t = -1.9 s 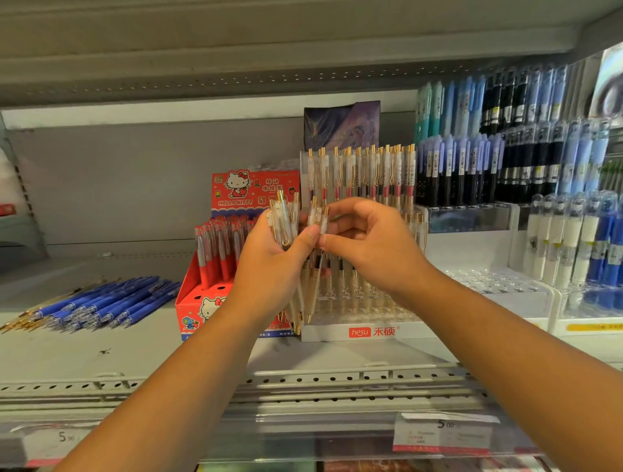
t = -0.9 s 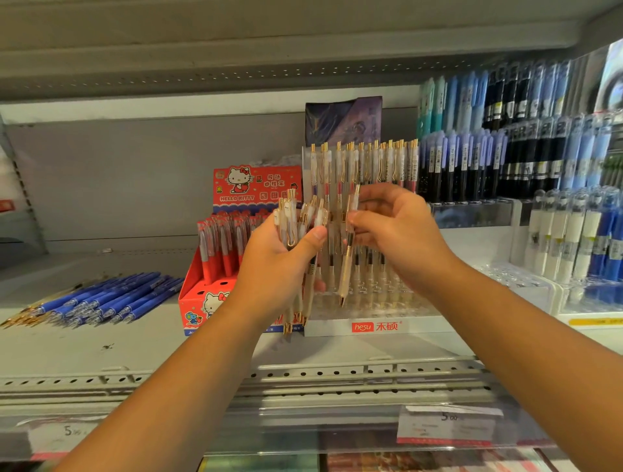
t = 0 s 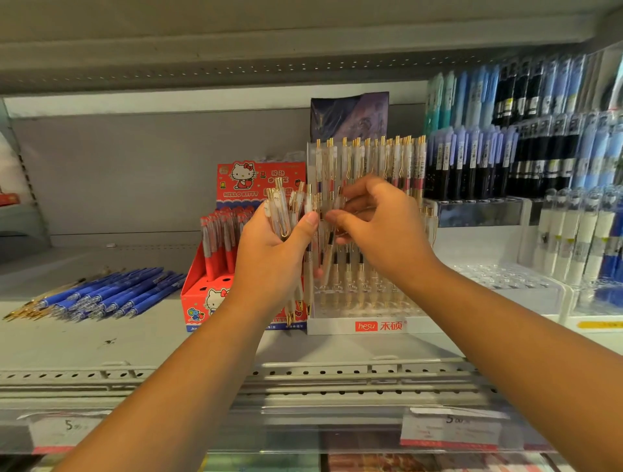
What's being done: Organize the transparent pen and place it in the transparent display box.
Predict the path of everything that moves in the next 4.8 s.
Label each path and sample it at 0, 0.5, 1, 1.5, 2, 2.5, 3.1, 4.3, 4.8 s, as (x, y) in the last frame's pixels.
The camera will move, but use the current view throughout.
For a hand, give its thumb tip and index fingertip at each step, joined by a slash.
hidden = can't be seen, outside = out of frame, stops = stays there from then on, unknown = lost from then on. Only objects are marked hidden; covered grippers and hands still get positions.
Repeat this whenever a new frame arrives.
transparent gold-tipped pen: (331, 243) (325, 257) (324, 255) hidden hidden hidden hidden hidden hidden
transparent gold-tipped pen: hidden hidden hidden (324, 263) (354, 227) (344, 239) (337, 258) stops
transparent gold-tipped pen: hidden hidden hidden hidden hidden hidden hidden (339, 223) (363, 230)
left hand: (310, 212)/(313, 197) (313, 213)/(315, 199) (317, 216)/(319, 202) (332, 225)/(333, 209) (310, 216)/(311, 209) (309, 215)/(309, 211) (316, 219)/(318, 215) (301, 204)/(327, 224) (308, 213)/(315, 230)
right hand: (325, 211)/(339, 196) (324, 232)/(322, 222) (339, 214)/(326, 200) (331, 217)/(329, 211) (373, 184)/(373, 177) (353, 200)/(354, 193) (337, 225)/(335, 218) (362, 191)/(357, 178) (369, 189)/(373, 171)

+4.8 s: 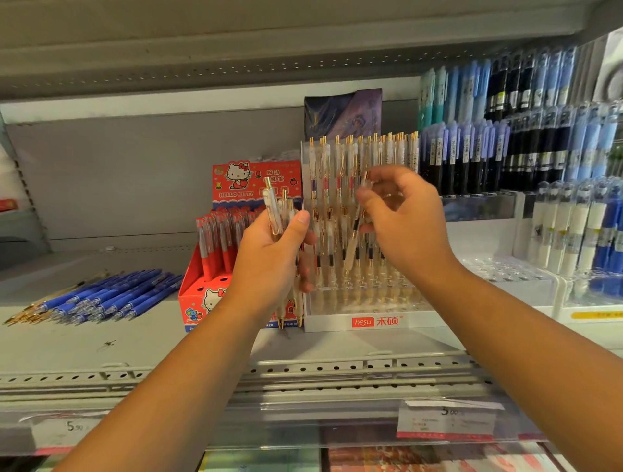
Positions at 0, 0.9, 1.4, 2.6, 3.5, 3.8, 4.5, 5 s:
bunch of transparent pens: (284, 241) (290, 244) (292, 243) (289, 241) (300, 245) stops
transparent gold-tipped pen: (356, 227) (345, 256) (345, 258) (345, 258) (345, 258) hidden hidden hidden
transparent gold-tipped pen: hidden hidden hidden (373, 221) (359, 256) stops
transparent gold-tipped pen: hidden hidden hidden hidden hidden hidden (320, 251) (350, 245)
left hand: (301, 211)/(309, 228) (309, 215)/(307, 215) (326, 218)/(326, 219) (318, 222)/(310, 236) (313, 225)/(326, 226) (318, 229)/(326, 224) (326, 232)/(335, 227) (318, 232)/(334, 231)
right hand: (361, 186)/(366, 168) (351, 221)/(345, 212) (339, 219)/(328, 205) (392, 185)/(383, 167) (367, 220)/(358, 209) (367, 220)/(358, 208) (339, 218)/(330, 208) (360, 197)/(358, 189)

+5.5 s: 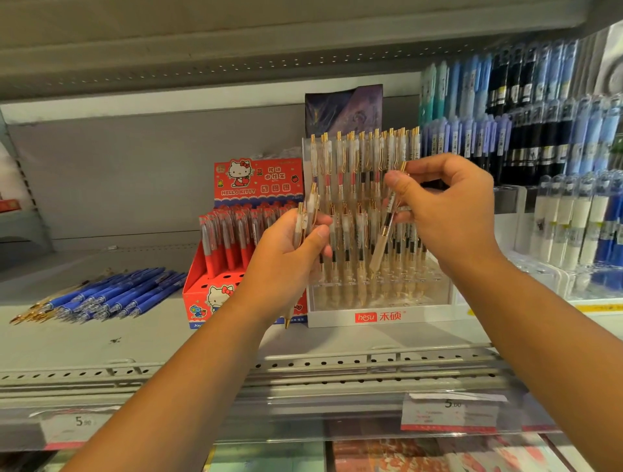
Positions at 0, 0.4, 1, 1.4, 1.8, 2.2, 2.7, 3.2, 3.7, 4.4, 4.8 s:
bunch of transparent pens: (304, 241) (303, 242) (315, 239) (320, 242) (322, 248) hidden hidden hidden hidden hidden hidden
transparent gold-tipped pen: (387, 220) (386, 223) (374, 250) (373, 250) (374, 253) hidden hidden hidden hidden hidden hidden
transparent gold-tipped pen: hidden hidden (322, 237) (327, 238) (330, 243) (337, 249) (376, 220) (398, 222) (387, 250) (389, 251) hidden
transparent gold-tipped pen: hidden hidden hidden hidden hidden (317, 264) (318, 260) (322, 264) (327, 266) (327, 268) (347, 250)
left hand: (322, 224)/(335, 222) (312, 229)/(330, 223) (322, 227)/(329, 219) (329, 231)/(335, 218) (332, 234)/(341, 219) (340, 239)/(347, 221) (332, 226)/(340, 208) (331, 234)/(326, 212) (335, 235)/(326, 212) (338, 236)/(328, 214) (357, 220)/(340, 200)
right hand: (390, 170)/(405, 163) (383, 176)/(399, 172) (366, 213)/(372, 203) (367, 214)/(374, 205) (354, 202)/(355, 182) (343, 215)/(344, 189) (386, 185)/(389, 162) (405, 187)/(406, 168) (387, 217)/(385, 202) (386, 220)/(393, 204) (361, 252)/(370, 229)

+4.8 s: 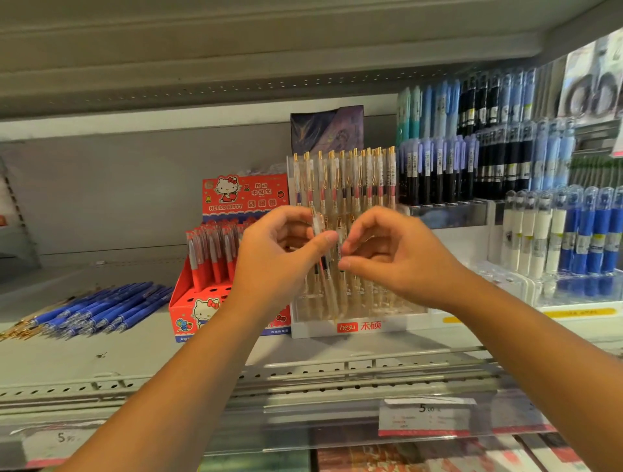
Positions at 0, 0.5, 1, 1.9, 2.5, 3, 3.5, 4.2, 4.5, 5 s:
transparent gold-tipped pen: (325, 263) (379, 229) (385, 242) (381, 262) hidden hidden hidden hidden hidden hidden
bunch of transparent pens: (24, 327) (24, 327) (24, 327) (24, 327) (24, 327) (24, 327) (24, 327) (59, 318) (64, 319) (52, 321)
pile of blue pens: (102, 308) (102, 308) (102, 308) (102, 308) (102, 308) (102, 308) (102, 308) (102, 308) (102, 308) (111, 323)
left hand: (334, 234)/(318, 216) (362, 206)/(351, 192) (369, 263)/(360, 207) (368, 261)/(358, 205) (274, 292)/(269, 241) outside outside (68, 304)/(43, 319) (79, 300)/(50, 311) (62, 309)/(42, 316)
right hand: (338, 265)/(347, 243) (374, 234)/(387, 190) (379, 224)/(393, 172) (374, 265)/(380, 226) (293, 272)/(290, 248) (31, 330)/(46, 306) (30, 301)/(42, 298) (59, 312)/(62, 310) (60, 308)/(50, 310) (38, 324)/(74, 321)

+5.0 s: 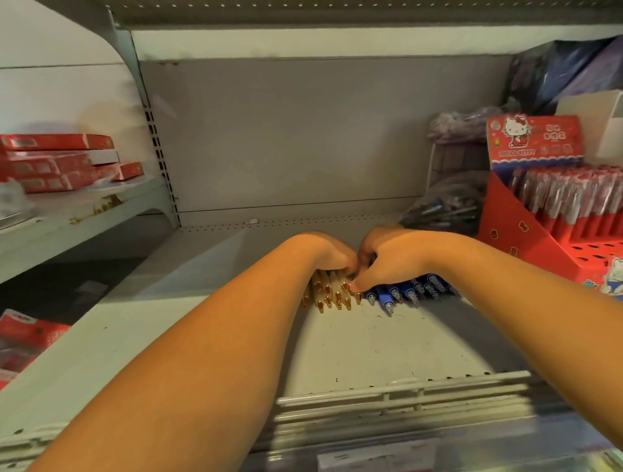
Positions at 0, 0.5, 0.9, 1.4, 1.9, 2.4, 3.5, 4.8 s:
bunch of transparent pens: (331, 286) (327, 286) (304, 285) (316, 275) (320, 264) (413, 160) outside outside
pile of blue pens: (405, 287) (398, 288) (405, 274) stops
transparent gold-tipped pen: hidden hidden hidden (351, 249) (407, 212) (553, 217) outside outside
left hand: (347, 273)/(339, 281) (345, 281)/(335, 289) (318, 288)/(315, 282) (312, 281)/(308, 285) (312, 278)/(310, 280) (440, 178)/(445, 171) outside outside
right hand: (346, 290)/(367, 286) (349, 288)/(373, 281) (349, 273)/(360, 259) (353, 254)/(380, 255) (407, 234)/(412, 215) (535, 203)/(518, 202) outside outside

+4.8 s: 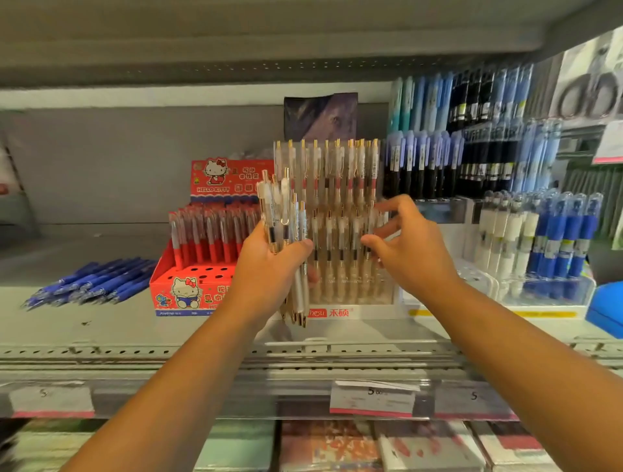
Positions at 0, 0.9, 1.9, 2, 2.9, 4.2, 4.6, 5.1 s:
bunch of transparent pens: (286, 245) (295, 246) (288, 245) (290, 244) (289, 245) (253, 245) (223, 245) (230, 246)
transparent gold-tipped pen: hidden hidden (369, 241) (390, 231) (380, 253) hidden hidden hidden
transparent gold-tipped pen: hidden hidden hidden hidden hidden (293, 249) (300, 237) (286, 231)
left hand: (309, 239)/(307, 220) (318, 238)/(311, 222) (309, 236)/(304, 223) (310, 237)/(305, 222) (313, 235)/(306, 223) (272, 228)/(273, 222) (240, 227)/(234, 217) (252, 228)/(246, 221)
right hand: (361, 234)/(375, 208) (369, 220)/(370, 209) (382, 215)/(390, 199) (404, 207)/(414, 191) (380, 226)/(385, 210) (307, 219)/(305, 212) (311, 197)/(315, 191) (287, 192)/(302, 185)

